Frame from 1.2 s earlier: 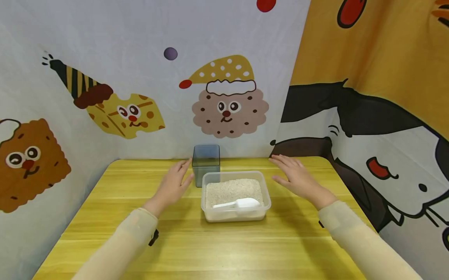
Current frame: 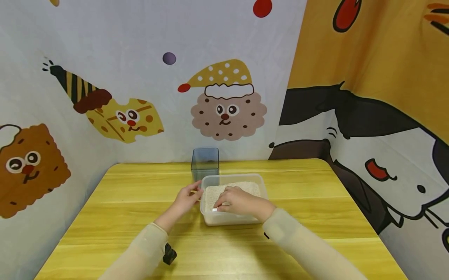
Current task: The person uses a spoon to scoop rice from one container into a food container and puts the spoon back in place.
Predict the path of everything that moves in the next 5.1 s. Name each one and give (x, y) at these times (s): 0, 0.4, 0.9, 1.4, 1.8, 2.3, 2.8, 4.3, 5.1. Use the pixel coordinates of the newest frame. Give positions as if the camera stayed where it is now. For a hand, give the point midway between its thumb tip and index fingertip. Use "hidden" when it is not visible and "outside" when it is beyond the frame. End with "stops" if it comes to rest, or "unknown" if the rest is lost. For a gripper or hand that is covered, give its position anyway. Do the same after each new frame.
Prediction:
white plastic scoop: (215, 209) (216, 209) (241, 203) (253, 199) (260, 196) (253, 189) (245, 184) (253, 189) (249, 188)
right hand: (216, 211) (217, 211) (232, 198) (248, 189) (257, 182) (257, 187) (255, 184) (267, 182) (268, 181)

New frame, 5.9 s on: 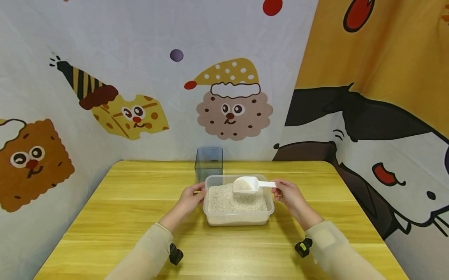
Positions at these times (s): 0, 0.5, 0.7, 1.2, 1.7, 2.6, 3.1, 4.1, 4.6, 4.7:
white plastic scoop: (252, 184) (251, 173) (248, 167) (238, 155) (234, 153) (226, 153) (222, 153) (227, 155) (237, 158) (238, 160)
right hand: (275, 183) (274, 171) (272, 165) (261, 155) (255, 152) (243, 145) (230, 147) (247, 151) (259, 156) (261, 157)

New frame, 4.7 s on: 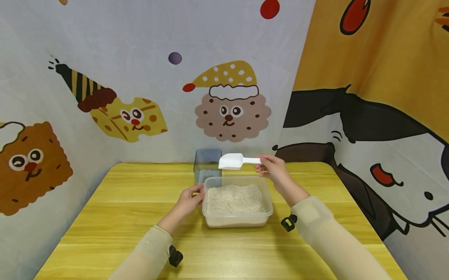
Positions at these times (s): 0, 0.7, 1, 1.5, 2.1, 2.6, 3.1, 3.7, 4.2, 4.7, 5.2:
white plastic scoop: (237, 161) (250, 175) (252, 181) (256, 190) (258, 191) (260, 196) (260, 197) (258, 198) (253, 197) (252, 195) (253, 188)
right hand: (260, 158) (273, 172) (274, 177) (271, 186) (268, 190) (273, 188) (275, 189) (273, 190) (274, 191) (275, 190) (276, 185)

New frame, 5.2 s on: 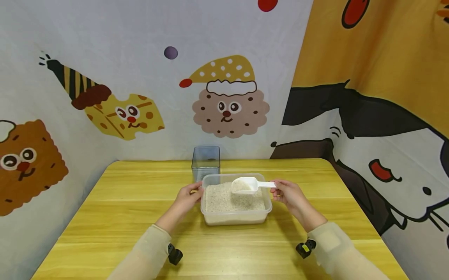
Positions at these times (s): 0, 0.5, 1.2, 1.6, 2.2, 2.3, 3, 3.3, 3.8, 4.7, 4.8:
white plastic scoop: (251, 185) (250, 175) (243, 163) (237, 156) (228, 155) (228, 155) (220, 150) (218, 151) (220, 152) (236, 155) (238, 156)
right hand: (274, 182) (273, 173) (265, 161) (259, 154) (249, 150) (247, 149) (232, 143) (227, 146) (234, 144) (258, 152) (261, 153)

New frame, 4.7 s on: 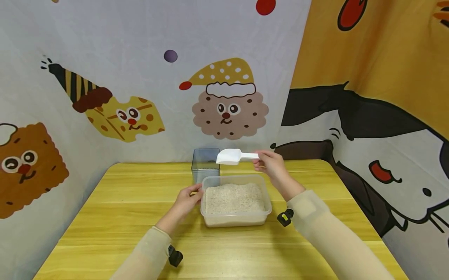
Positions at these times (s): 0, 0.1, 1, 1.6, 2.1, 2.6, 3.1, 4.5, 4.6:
white plastic scoop: (235, 156) (237, 158) (245, 179) (251, 184) (253, 184) (258, 192) (258, 193) (250, 190) (250, 190)
right hand: (258, 153) (260, 155) (265, 173) (265, 186) (265, 187) (265, 188) (269, 185) stops

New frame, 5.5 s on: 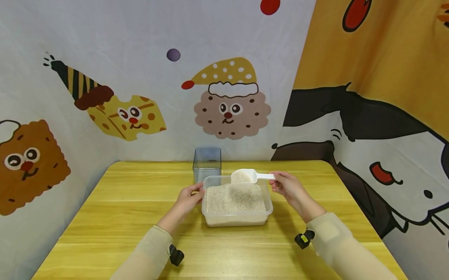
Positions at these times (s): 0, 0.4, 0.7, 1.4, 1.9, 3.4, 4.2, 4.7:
white plastic scoop: (251, 177) (245, 166) (239, 158) (229, 154) (225, 154) (224, 153) (236, 155) (243, 170)
right hand: (273, 175) (267, 164) (261, 156) (249, 149) (244, 147) (241, 145) (259, 153) (266, 165)

